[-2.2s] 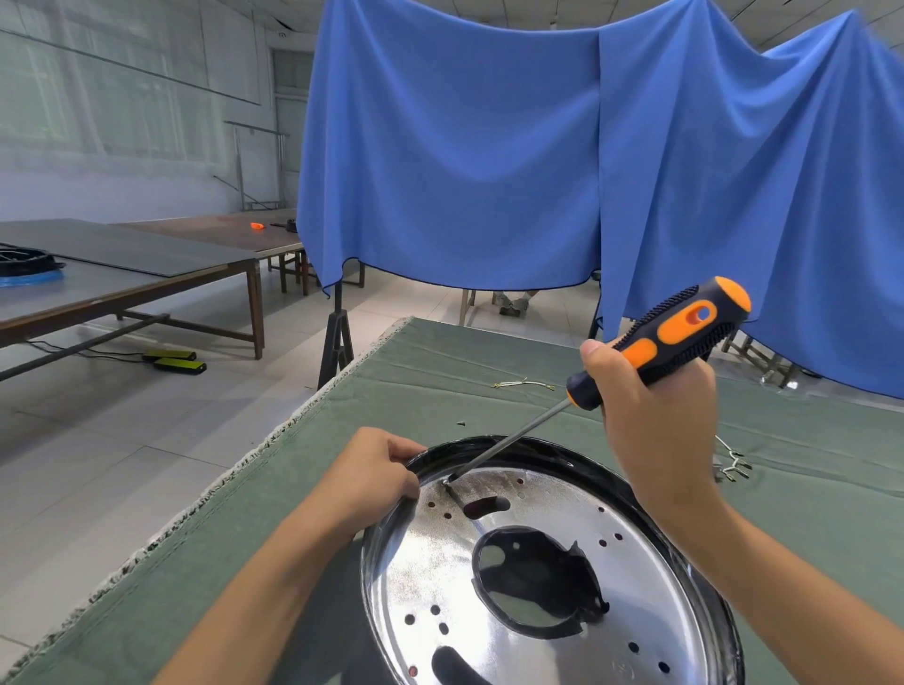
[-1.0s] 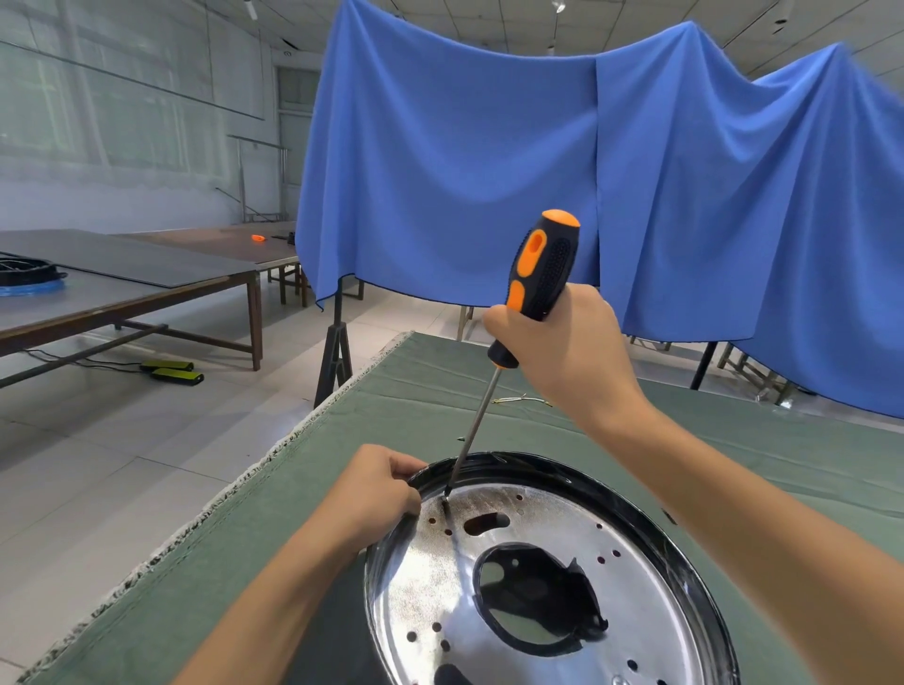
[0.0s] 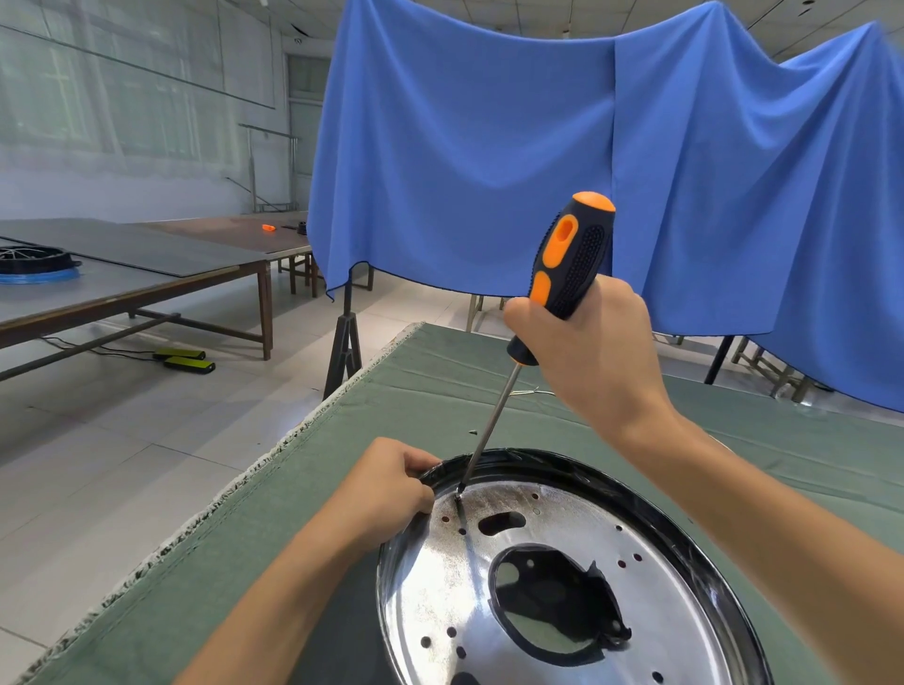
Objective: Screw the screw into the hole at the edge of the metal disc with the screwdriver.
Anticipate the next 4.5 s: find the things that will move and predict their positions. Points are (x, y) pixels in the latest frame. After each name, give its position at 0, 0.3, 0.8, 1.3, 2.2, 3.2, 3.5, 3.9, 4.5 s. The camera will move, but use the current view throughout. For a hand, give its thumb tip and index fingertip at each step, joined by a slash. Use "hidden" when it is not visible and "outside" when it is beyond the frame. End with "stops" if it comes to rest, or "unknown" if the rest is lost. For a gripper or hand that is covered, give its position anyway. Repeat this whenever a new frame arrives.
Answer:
black and orange screwdriver: (545, 304) (547, 304) (550, 308) (540, 307) (561, 308) (533, 288) (553, 296) (524, 296) (635, 296)
perforated metal disc with black rim: (565, 602) (567, 605) (568, 601) (569, 605) (568, 605) (564, 600) (565, 600) (564, 599) (598, 587)
small screw: (458, 497) (460, 497) (460, 496) (462, 499) (464, 498) (462, 501) (463, 500) (460, 505) (497, 483)
left hand: (417, 508)/(461, 493) (418, 508)/(462, 495) (420, 505)/(460, 490) (419, 507)/(459, 496) (421, 508)/(463, 492) (425, 497)/(458, 494) (428, 489)/(459, 490) (431, 478)/(442, 492) (471, 446)/(471, 458)
right hand: (518, 306)/(555, 332) (519, 307)/(557, 337) (521, 306)/(561, 337) (511, 310)/(550, 339) (527, 308)/(561, 341) (503, 302)/(528, 327) (527, 311)/(556, 333) (499, 311)/(530, 335) (599, 305)/(631, 336)

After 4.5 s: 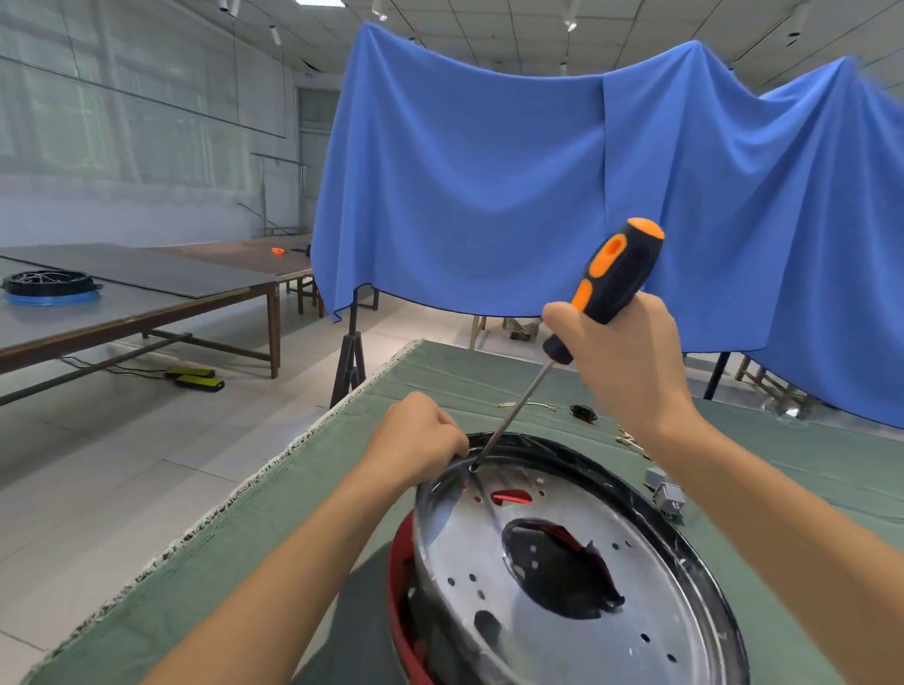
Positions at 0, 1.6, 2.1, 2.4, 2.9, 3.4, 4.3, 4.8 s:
black and orange screwdriver: (586, 311) (537, 330) (526, 340) (548, 350) (605, 353) (621, 321) (608, 330) (600, 330)
perforated metal disc with black rim: (569, 571) (541, 584) (564, 600) (583, 579) (612, 545) (615, 530) (612, 549) (587, 522)
round red housing: (404, 593) outside outside outside (566, 635) (576, 635) (562, 632) (572, 633)
small screw: (473, 470) (437, 496) (436, 532) (457, 537) (489, 544) (505, 508) (501, 524) (504, 520)
left hand: (458, 446)/(458, 457) (441, 488)/(433, 494) (419, 510)/(422, 519) unknown
right hand: (559, 319)/(582, 344) (522, 334)/(534, 363) (503, 349)/(529, 373) (522, 358)/(558, 383) (574, 350)/(606, 380) (588, 323)/(601, 349) (579, 331)/(610, 348) (571, 331)/(601, 347)

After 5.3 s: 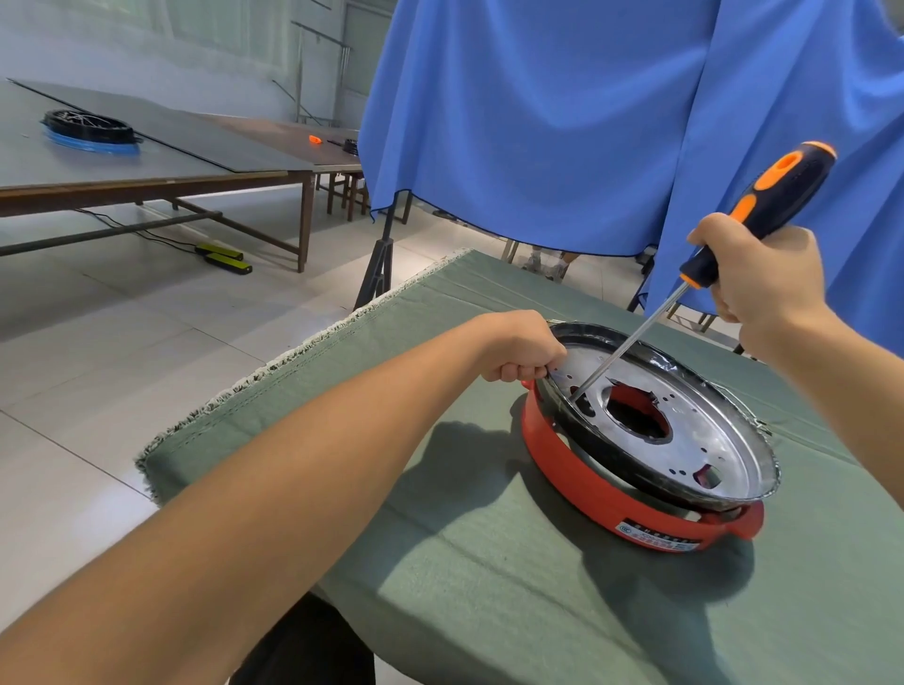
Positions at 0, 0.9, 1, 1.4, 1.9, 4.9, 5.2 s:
black and orange screwdriver: (734, 230) (724, 222) (720, 220) (707, 218) (713, 220) (698, 240) (707, 238)
perforated metal disc with black rim: (650, 415) (651, 421) (652, 422) (658, 431) stops
round red housing: (616, 504) (616, 509) (617, 508) (605, 510) (605, 513) (567, 485) (565, 487)
left hand: (543, 364)/(537, 370) (539, 365)/(531, 374) (539, 365)/(531, 374) (542, 363)/(529, 376) (529, 375)/(526, 393) (542, 371)/(579, 355) (541, 371)/(574, 353)
right hand: (694, 229)/(722, 247) (691, 221)/(709, 249) (688, 220)/(711, 246) (672, 223)/(711, 244) (677, 226)/(718, 247) (677, 222)/(693, 249) (676, 220)/(720, 250)

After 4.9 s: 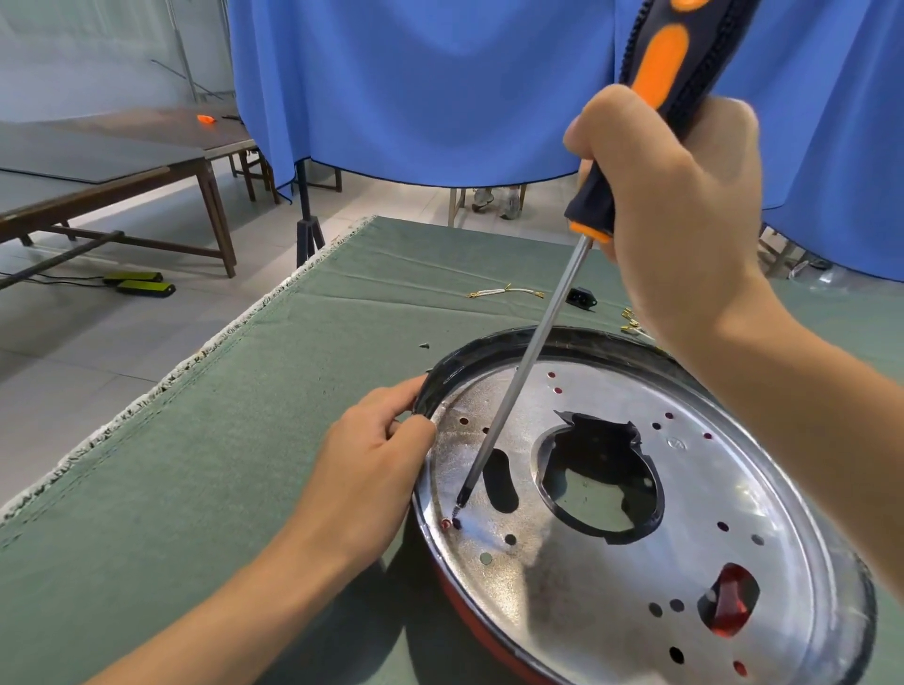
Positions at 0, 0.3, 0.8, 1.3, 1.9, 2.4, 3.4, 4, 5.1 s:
black and orange screwdriver: (626, 148) (640, 139) (623, 146) (621, 146) (592, 144) (540, 143) (529, 115) (548, 142) (598, 154)
round red housing: (487, 636) (486, 635) (484, 634) (483, 634) (479, 628) (480, 628) (467, 613) (480, 622) (473, 617)
small screw: (456, 513) (460, 513) (455, 520) (452, 516) (455, 523) (454, 526) (443, 541) (438, 559) (445, 528)
right hand: (578, 121)/(619, 169) (575, 116)/(669, 160) (556, 121)/(654, 162) (552, 123)/(648, 164) (530, 146)/(619, 175) (450, 140)/(569, 188) (427, 209)/(525, 245) (402, 245)/(479, 278) (499, 199)/(527, 281)

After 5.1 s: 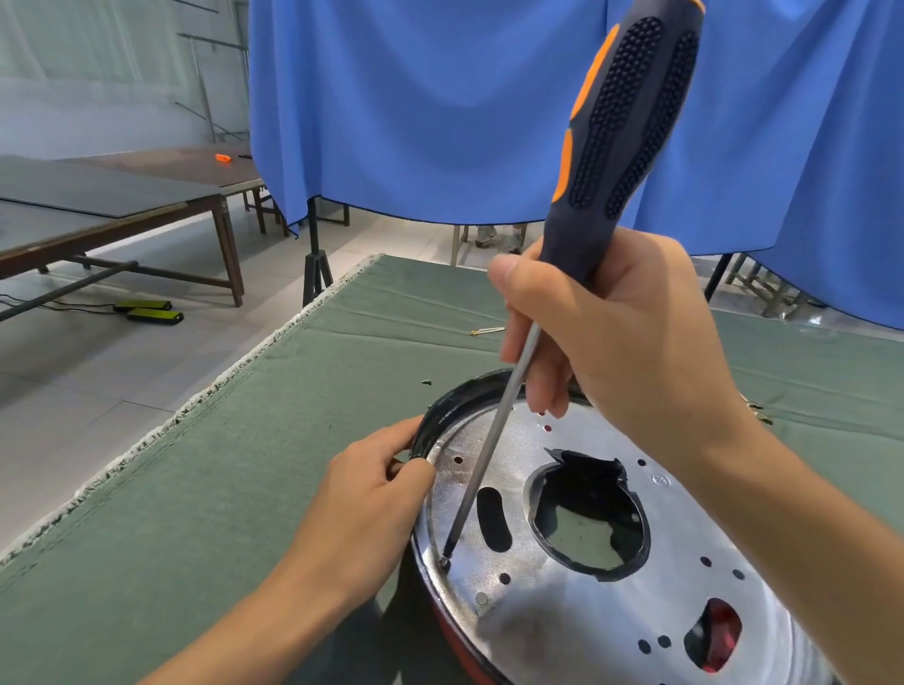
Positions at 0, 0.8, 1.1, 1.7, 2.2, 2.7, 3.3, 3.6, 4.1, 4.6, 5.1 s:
black and orange screwdriver: (579, 233) (510, 240) (505, 236) (509, 242) (480, 234) (518, 233) (519, 249) (507, 244) (508, 253) (486, 254) (514, 245)
perforated metal disc with black rim: (605, 530) (618, 573) stops
round red housing: (469, 655) outside stops
small screw: (444, 564) (433, 614) (433, 615) (425, 633) (417, 640) hidden hidden hidden hidden (400, 669) (425, 633)
left hand: (427, 465)/(485, 427) (489, 433)/(494, 428) (492, 438)/(499, 426) (503, 462)/(493, 454) (489, 480)/(488, 456) (482, 482)/(500, 482) (481, 492)/(498, 495) (485, 488)/(494, 481) (476, 491)/(495, 498) (397, 496)/(472, 486) (420, 492)/(462, 494)
right hand: (495, 266)/(520, 338) (370, 233)/(471, 318) (441, 213)/(447, 241) (414, 228)/(475, 209) (412, 222)/(457, 186) (437, 200)/(433, 182) (396, 202)/(497, 180) (441, 200)/(463, 188) (408, 226)/(468, 224) (413, 299)/(434, 263) (406, 249)/(446, 283)

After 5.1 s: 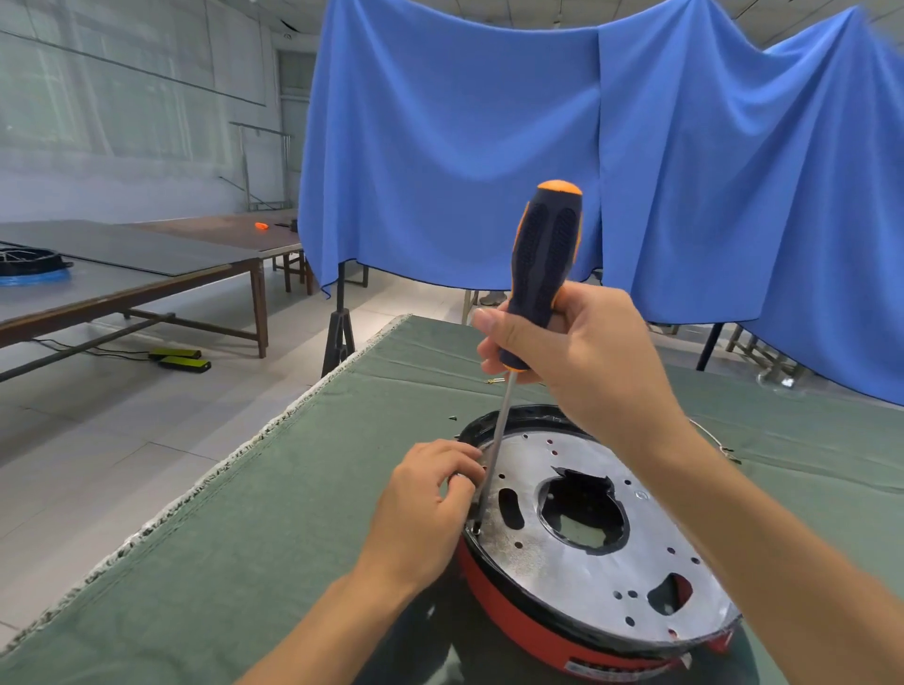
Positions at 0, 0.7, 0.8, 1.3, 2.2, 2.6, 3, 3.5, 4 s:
black and orange screwdriver: (528, 315) (522, 310) (519, 310) (525, 313) (573, 308) (557, 307) (547, 318) (602, 302) (677, 380)
left hand: (459, 480)/(488, 487) (458, 477)/(487, 485) (458, 477)/(488, 484) (458, 478)/(488, 483) (478, 485)/(495, 463) (476, 486)/(496, 483) (545, 548)/(526, 517) (501, 530)/(524, 491) (459, 484)/(463, 488)
right hand: (473, 316)/(491, 334) (486, 281)/(490, 296) (495, 287)/(489, 297) (483, 289)/(488, 302) (540, 283)/(557, 311) (524, 284)/(550, 313) (497, 309)/(531, 341) (560, 280)/(575, 316) (606, 371)/(607, 337)

